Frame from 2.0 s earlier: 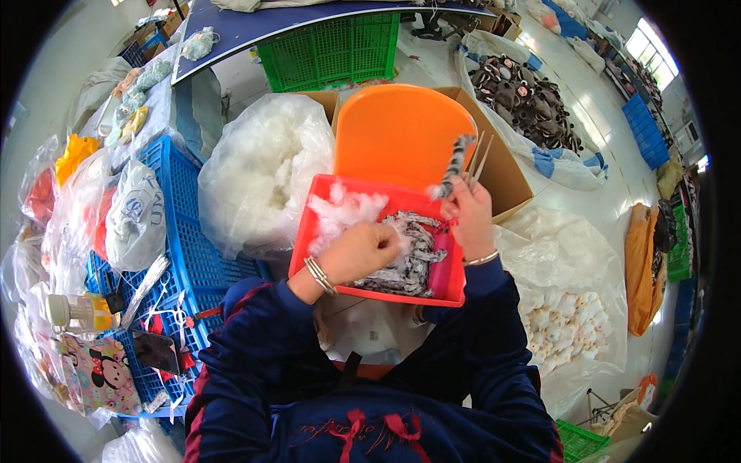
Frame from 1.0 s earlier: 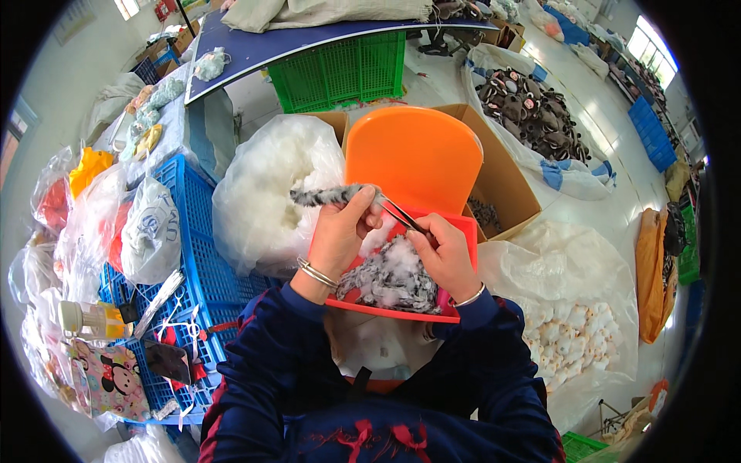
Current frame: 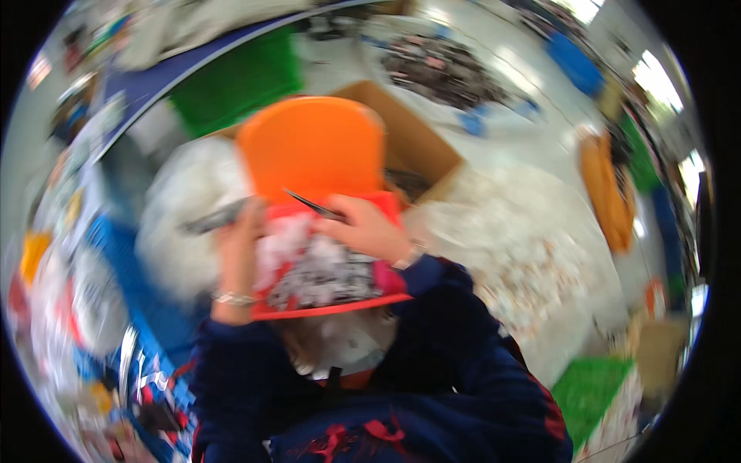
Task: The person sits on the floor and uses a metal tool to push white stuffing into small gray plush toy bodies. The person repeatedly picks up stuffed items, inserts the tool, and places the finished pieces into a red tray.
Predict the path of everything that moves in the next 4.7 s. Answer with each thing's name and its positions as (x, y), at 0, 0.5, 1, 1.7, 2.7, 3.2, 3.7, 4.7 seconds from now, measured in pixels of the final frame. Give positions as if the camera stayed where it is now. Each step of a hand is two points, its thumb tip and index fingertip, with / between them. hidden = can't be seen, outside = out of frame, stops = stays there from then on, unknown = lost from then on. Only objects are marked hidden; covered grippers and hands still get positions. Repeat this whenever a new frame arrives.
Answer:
metal tweezers: (315, 206) (317, 187) (341, 173) hidden (336, 212) (349, 188) (334, 197) (370, 166)
gray striped plush tail: (218, 216) (262, 225) (293, 205) (410, 164) hidden hidden hidden hidden
gray striped plush tail: hidden hidden hidden hidden hidden (305, 234) (320, 236) (328, 209)
left hand: (257, 206)/(262, 208) (278, 218)/(281, 208) (263, 196)/(267, 197) (264, 198)/(272, 201) (290, 220)/(303, 224) (306, 234)/(305, 239) (306, 269)/(299, 263) (344, 280)/(340, 285)
right hand: (320, 227)/(325, 224) (314, 217)/(316, 226) (342, 208)/(340, 207) (427, 146)/(428, 150) (341, 240)/(337, 235) (343, 215)/(346, 217) (333, 224)/(331, 224) (353, 197)/(355, 196)

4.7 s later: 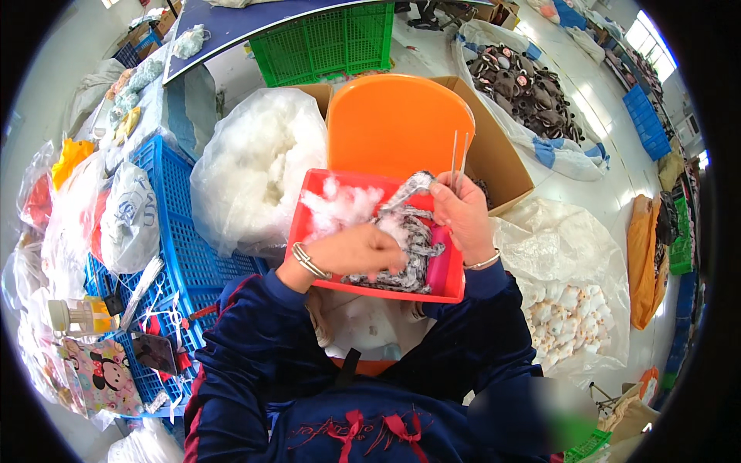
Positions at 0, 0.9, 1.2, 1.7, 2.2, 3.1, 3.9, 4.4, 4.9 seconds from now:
metal tweezers: (459, 162) (396, 204) (395, 206) (395, 205) (396, 205) (395, 210) (386, 205) (391, 203) (400, 191)
gray striped plush tail: (406, 191) (338, 164) (337, 163) (338, 163) (341, 162) (341, 171) (347, 166) (342, 167) (309, 146)
left hand: (403, 266)/(394, 270) (362, 193)/(369, 196) (359, 194)/(371, 193) (360, 196)/(372, 195) (362, 193)/(371, 193) (370, 196)/(352, 216) (361, 180)/(366, 195) (376, 192)/(374, 208) (337, 154)/(342, 168)
right hand: (435, 187)/(436, 186) (412, 219)/(413, 216) (412, 220)/(414, 215) (413, 219)/(416, 216) (415, 219)/(419, 216) (412, 223)/(417, 220) (396, 219)/(399, 219) (394, 212)/(395, 212) (384, 241)/(383, 217)

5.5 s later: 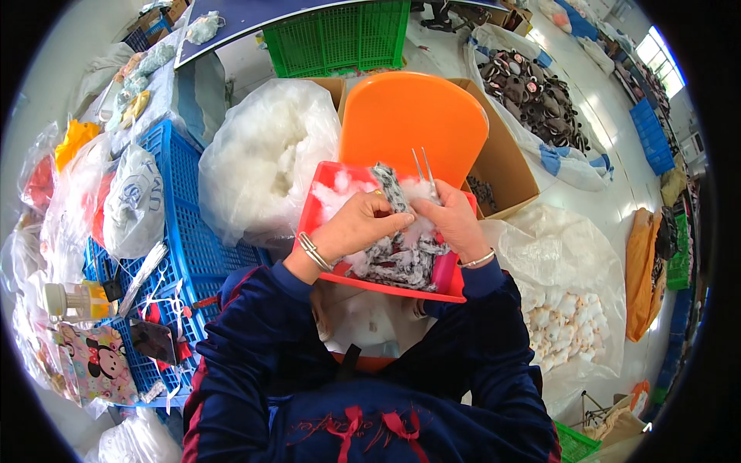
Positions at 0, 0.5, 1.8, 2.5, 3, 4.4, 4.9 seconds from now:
metal tweezers: (427, 177) (454, 172) (433, 196) (422, 200) hidden hidden hidden
gray striped plush tail: (391, 190) (400, 167) (391, 164) (367, 146) (389, 159) (386, 157) (399, 161)
tuft of white stuffing: (417, 197) (432, 190) (406, 202) (388, 205) (411, 213) (420, 207) (426, 202)
left hand: (406, 221)/(405, 224) (420, 192)/(415, 204) (398, 193)/(394, 204) (391, 164)/(387, 188) (410, 179)/(405, 199) (410, 177)/(407, 200) (416, 185)/(409, 203)
right hand: (416, 203)/(411, 195) (434, 195)/(430, 183) (440, 206)/(441, 205) (426, 206)/(428, 209) (427, 206)/(425, 211) (430, 204)/(429, 203) (437, 203)/(428, 193)

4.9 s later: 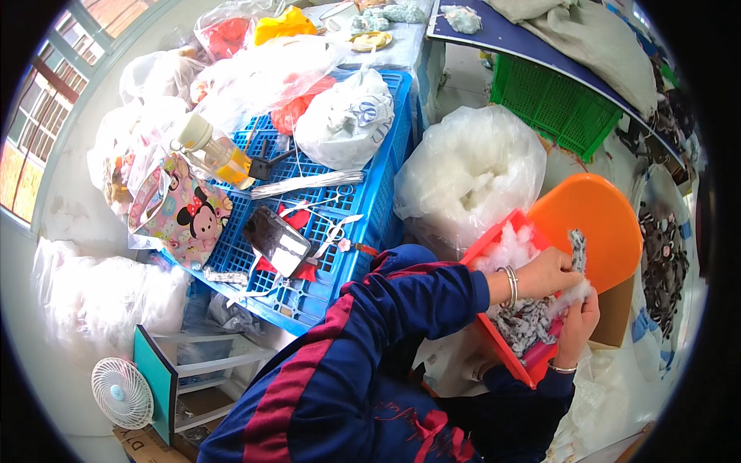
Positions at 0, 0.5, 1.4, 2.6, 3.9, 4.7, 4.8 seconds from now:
metal tweezers: hidden hidden hidden (598, 287) (625, 291) (672, 336) (656, 329)
gray striped plush tail: (578, 251) (567, 245) (593, 231) hidden (574, 286) hidden hidden
tuft of white stuffing: (573, 294) (566, 282) (588, 277) hidden hidden hidden hidden
left hand: (578, 278)/(562, 287) (572, 258)/(562, 264) (597, 251)/(588, 264) (572, 300)/(557, 312) (539, 298)/(546, 281) (552, 288)/(551, 286) (546, 295)/(549, 286)
right hand: (574, 300)/(574, 288) (569, 284)/(566, 282) (597, 266)/(591, 263) (578, 300)/(579, 300) (605, 295)/(605, 295) (664, 324)/(664, 324) (655, 318)/(657, 317)

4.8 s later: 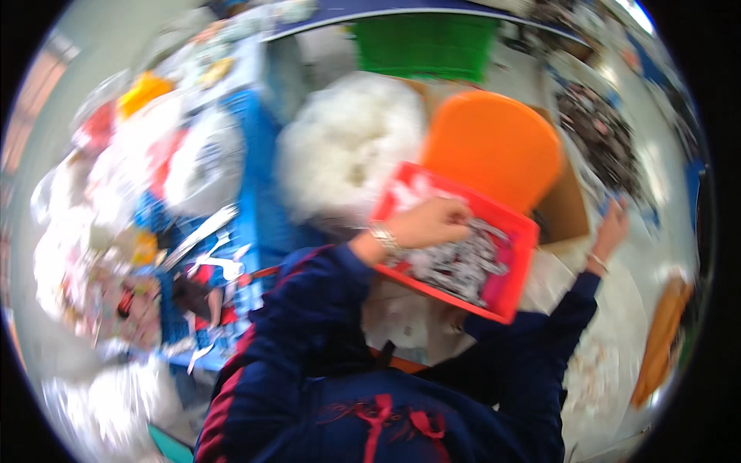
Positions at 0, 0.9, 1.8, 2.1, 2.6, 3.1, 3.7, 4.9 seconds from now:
metal tweezers: (618, 204) (587, 180) (579, 176) (577, 171) (574, 182) hidden hidden hidden
large clear plastic bag: (141, 150) (135, 136) (92, 147) (117, 168) (101, 183) stops
small clear bag of pale plush pieces: hidden (143, 139) (143, 139) (143, 139) (162, 125) (158, 121) (159, 88) (178, 75)
left hand: (464, 233)/(466, 222) (104, 150)/(100, 158) (70, 179)/(66, 185) (76, 187)/(73, 172) (173, 128)/(167, 127) (144, 126)/(144, 129) (145, 88)/(145, 93) (157, 66)/(162, 72)
right hand: (611, 194)/(614, 192) (573, 179)/(566, 178) (565, 179)/(559, 179) (561, 178)/(556, 179) (560, 185)/(555, 185) (550, 186)/(547, 189) stops

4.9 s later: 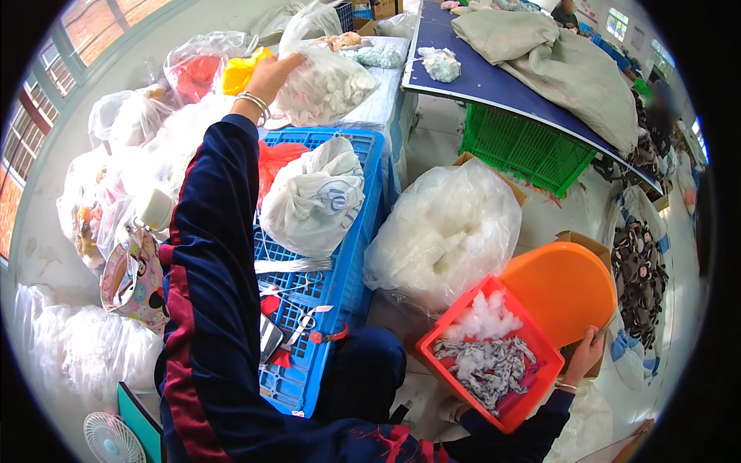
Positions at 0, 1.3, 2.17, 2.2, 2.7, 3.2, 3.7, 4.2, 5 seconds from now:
metal tweezers: hidden (552, 322) (535, 338) (541, 339) (545, 344) (550, 349) (542, 347) stops
gray striped plush tail: hidden hidden (517, 349) (521, 348) (528, 339) (549, 314) (528, 299) (528, 297) (533, 311)
left hand: (300, 56)/(298, 63) (504, 333)/(490, 327) (484, 357)/(481, 348) (491, 362)/(490, 354) (535, 326)/(532, 335) (542, 343)/(538, 354) (535, 328)/(530, 334) (537, 325)/(529, 335) (538, 332)/(525, 340)
right hand: (592, 329)/(588, 330) (555, 338)/(551, 339) (519, 360)/(524, 353) (525, 361)/(529, 354) (528, 363)/(529, 355) (540, 353)/(545, 350) (544, 362)/(545, 361) stops

